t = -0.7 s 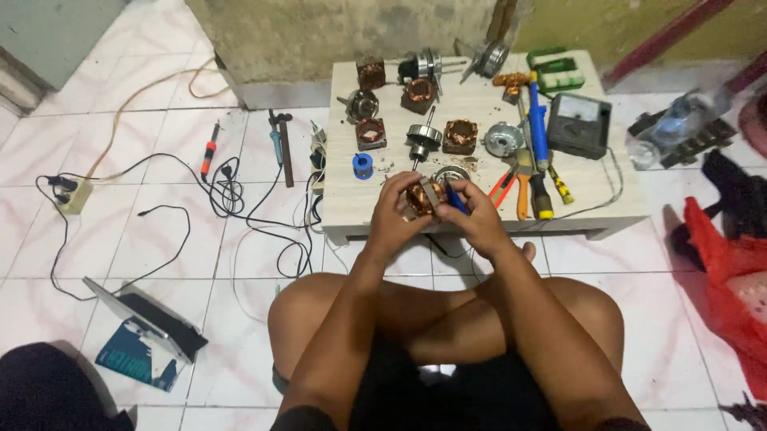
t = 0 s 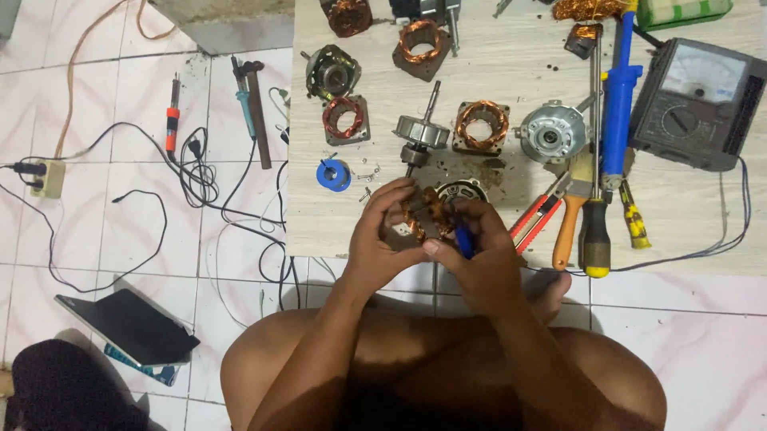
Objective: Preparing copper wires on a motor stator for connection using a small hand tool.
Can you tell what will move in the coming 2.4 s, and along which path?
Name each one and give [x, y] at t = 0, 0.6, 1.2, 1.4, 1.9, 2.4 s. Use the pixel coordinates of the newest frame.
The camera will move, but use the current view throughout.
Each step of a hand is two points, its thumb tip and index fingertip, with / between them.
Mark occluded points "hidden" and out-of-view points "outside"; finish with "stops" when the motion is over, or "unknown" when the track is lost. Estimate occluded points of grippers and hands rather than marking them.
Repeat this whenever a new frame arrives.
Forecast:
copper-wound motor stator: [427, 217] [413, 237] [377, 234] [381, 232] [387, 226] [388, 232]
blue-handled cutting pliers: [461, 236] [456, 244] [452, 256] [448, 263] [440, 258] [449, 249]
left hand: [438, 245]/[407, 189] [437, 276]/[404, 207] [403, 268]/[366, 202] [406, 262]/[369, 197] [415, 263]/[386, 200] [413, 265]/[380, 201]
right hand: [424, 247]/[451, 211] [424, 241]/[433, 221] [446, 266]/[445, 239] [432, 267]/[441, 239] [426, 257]/[435, 232] [434, 257]/[439, 235]

